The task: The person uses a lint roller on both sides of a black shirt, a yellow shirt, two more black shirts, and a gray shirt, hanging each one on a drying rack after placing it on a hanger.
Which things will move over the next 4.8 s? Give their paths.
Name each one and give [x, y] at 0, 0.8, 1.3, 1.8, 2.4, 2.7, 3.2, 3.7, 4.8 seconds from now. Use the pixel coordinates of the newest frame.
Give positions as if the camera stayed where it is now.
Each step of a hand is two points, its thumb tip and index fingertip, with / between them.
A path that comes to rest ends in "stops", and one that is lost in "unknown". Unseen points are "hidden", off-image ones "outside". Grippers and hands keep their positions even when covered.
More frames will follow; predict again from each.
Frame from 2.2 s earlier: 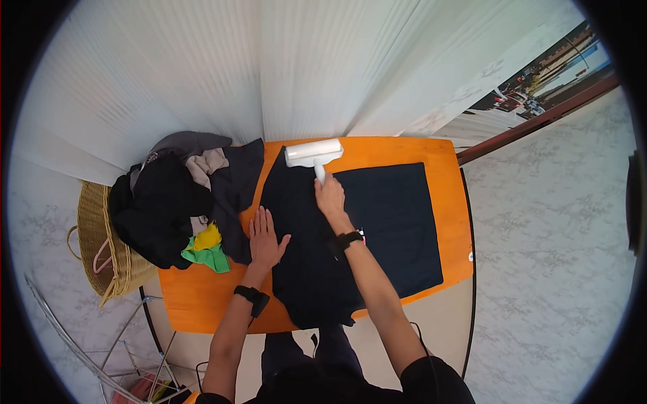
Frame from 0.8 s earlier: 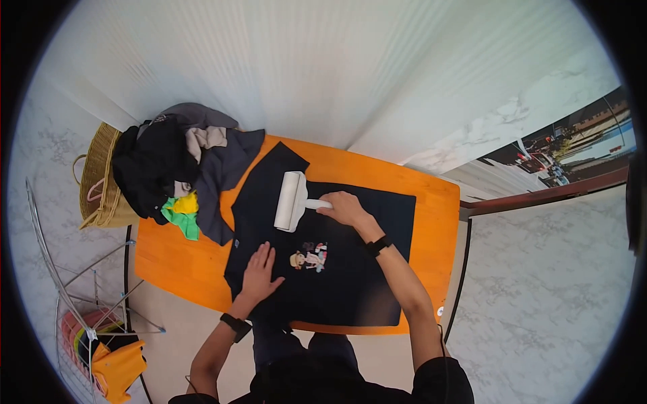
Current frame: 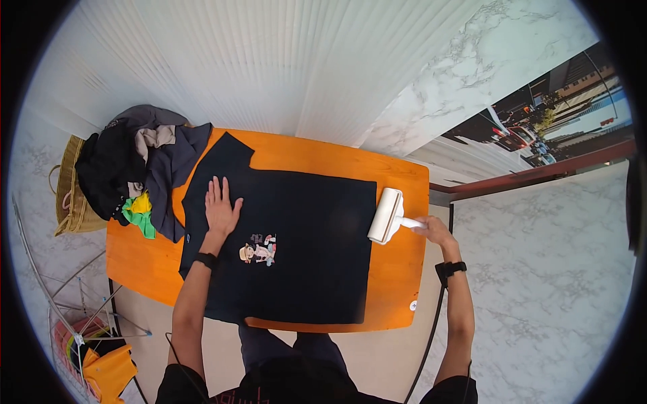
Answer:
white lint roller: [391, 217] [212, 197] [215, 211] [340, 222] [370, 213] [358, 200] [358, 219] [221, 208] [373, 206]
left hand: [239, 199]/[224, 177] [292, 275]/[277, 248] unknown
right hand: [412, 230]/[413, 223] [234, 198]/[237, 192] [239, 212]/[242, 204] [366, 230]/[366, 221] [380, 239]/[391, 236] [363, 226]/[375, 227] [378, 236]/[387, 240] [243, 209]/[257, 204] [396, 211]/[403, 208]

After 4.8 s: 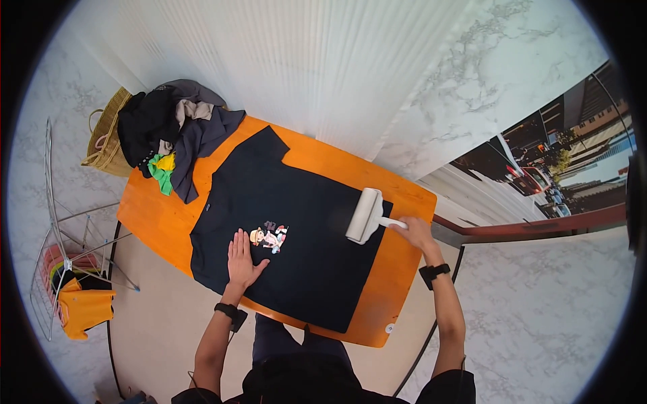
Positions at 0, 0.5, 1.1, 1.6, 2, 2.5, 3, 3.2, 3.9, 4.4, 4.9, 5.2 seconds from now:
white lint roller: [370, 217] [351, 236] [210, 206] [259, 231] [356, 272] [355, 289] [214, 255] [192, 245] [257, 268] [269, 278] [362, 313] [336, 312]
left hand: [266, 260]/[244, 231] [297, 298]/[285, 269] [306, 314]/[305, 290] [258, 292]/[237, 269] [245, 290]/[227, 267] [248, 296]/[228, 277] [265, 315]/[249, 296] [262, 316]/[245, 296] [205, 272]/[188, 256] [208, 266]/[192, 246] [208, 267]/[193, 246] [227, 296]/[213, 276]
right hand: [391, 226]/[399, 226] [374, 248]/[382, 247] [222, 211]/[235, 209] [275, 240]/[289, 237] [376, 285]/[384, 283] [375, 305]/[381, 303] [229, 265]/[242, 264] [204, 255]/[217, 253] [269, 284]/[282, 282] [284, 294]/[297, 293] [377, 330]/[384, 327] [354, 331]/[362, 329]

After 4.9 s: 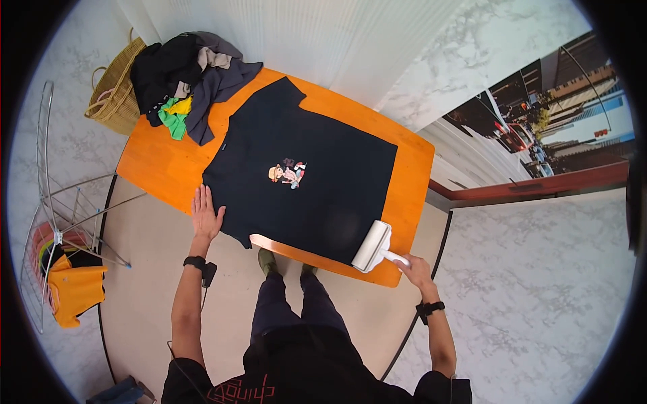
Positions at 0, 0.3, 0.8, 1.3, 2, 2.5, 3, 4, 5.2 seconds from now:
white lint roller: [377, 248] [355, 246] [262, 201] [415, 203] [410, 196] [410, 196] [410, 196] [239, 144] [236, 142]
black T-shirt with cartoon print: [298, 176] [298, 176] [298, 176] [298, 176] [300, 179] [301, 172] [302, 160] stops
left hand: [223, 207]/[208, 186] [244, 236]/[230, 214] [226, 243]/[208, 224] [242, 195]/[236, 165] [274, 129]/[270, 109] [278, 116]/[273, 97] [258, 130]/[250, 108] unknown
right hand: [395, 262]/[400, 261] [376, 261]/[382, 260] [287, 216]/[296, 221] [410, 221]/[413, 228] [365, 153]/[384, 143] [360, 138]/[379, 129] [393, 182]/[415, 182] [228, 171]/[240, 171] [230, 168]/[241, 165]

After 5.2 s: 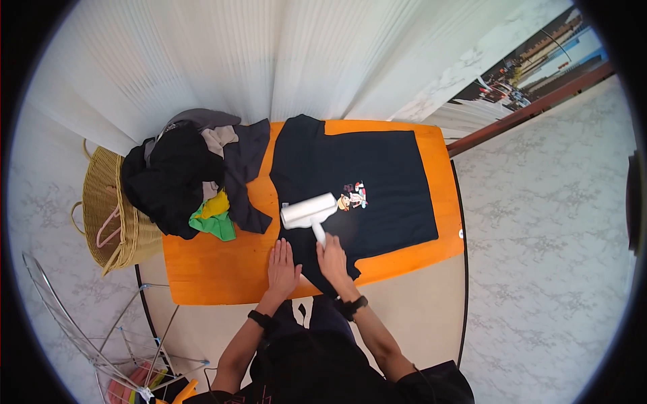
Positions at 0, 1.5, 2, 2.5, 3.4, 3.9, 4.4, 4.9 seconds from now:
white lint roller: [310, 215] [327, 161] [334, 163] [355, 257] [361, 180] [351, 138] [375, 230] [391, 256]
left hand: [300, 266]/[288, 244] [309, 270]/[301, 241] [309, 271]/[301, 241] [309, 271]/[302, 242] [339, 279]/[336, 258] [341, 278]/[338, 262] [339, 281]/[339, 262] [349, 280]/[345, 254]
right hand: [320, 241]/[327, 233] [330, 185]/[336, 181] [340, 188]/[346, 182] [361, 287]/[367, 277] [366, 204]/[371, 199] [357, 160]/[361, 158] [382, 258]/[386, 249] [393, 285]/[396, 276]

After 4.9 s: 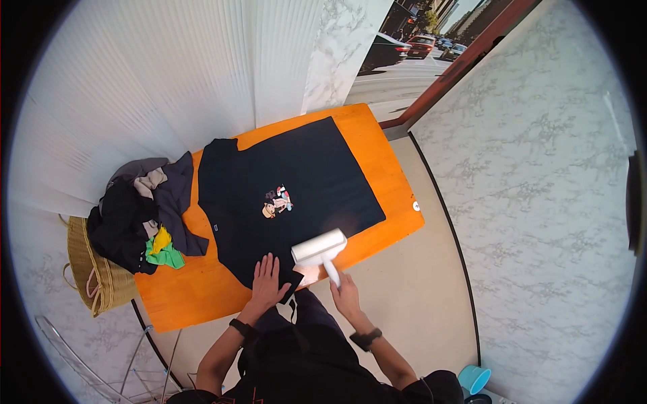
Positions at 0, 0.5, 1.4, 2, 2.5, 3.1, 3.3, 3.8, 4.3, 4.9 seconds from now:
white lint roller: [321, 251] [294, 169] [320, 213] [348, 240] [324, 162] [318, 149] [338, 191] [371, 227] [345, 144] [350, 150]
left hand: [288, 283]/[277, 259] [300, 279]/[290, 257] [300, 279]/[291, 259] [315, 274]/[304, 249] [325, 271]/[317, 250] [326, 269]/[317, 251] [326, 269]/[316, 251] [337, 264]/[327, 240] [350, 256]/[343, 234] [350, 256]/[344, 235]
right hand: [333, 280]/[336, 270] [303, 193]/[308, 188] [331, 239]/[336, 230] [356, 268]/[361, 258] [333, 186]/[337, 180] [330, 170]/[333, 163] [352, 214]/[355, 205] [380, 253]/[383, 245] [353, 163]/[356, 160] [364, 172]/[365, 166]

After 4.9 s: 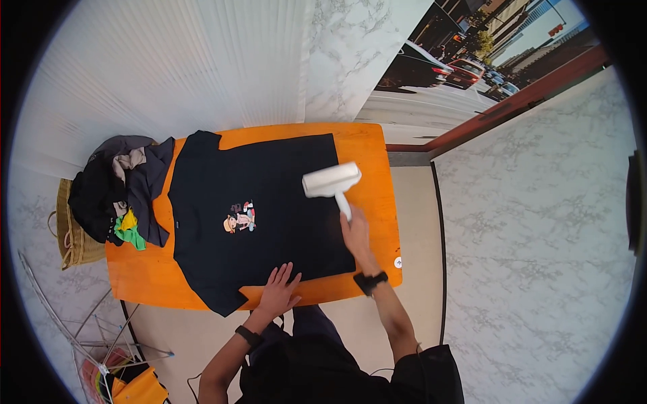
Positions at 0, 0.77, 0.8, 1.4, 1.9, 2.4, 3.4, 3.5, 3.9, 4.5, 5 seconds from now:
white lint roller: [334, 183] [378, 248] [380, 238] [376, 207] [376, 207] [383, 205] [201, 286] [201, 287] [205, 308] [251, 324] [386, 249]
black T-shirt with cartoon print: [258, 212] [258, 212] [258, 212] [250, 215] [251, 203] [246, 202] [246, 202] [246, 202] [246, 202] [246, 202] [254, 201]
left hand: [300, 297]/[300, 275] [266, 285]/[253, 257] [257, 281]/[242, 255] [207, 254]/[192, 237] unknown
right hand: [343, 213]/[349, 205] [376, 279]/[382, 272] [377, 270]/[383, 264] [300, 217]/[308, 195] [298, 200]/[308, 177] [373, 231]/[389, 232] [207, 313]/[217, 314] [207, 314]/[217, 315] [212, 332]/[223, 334] [251, 348]/[261, 351] [373, 272]/[378, 275]

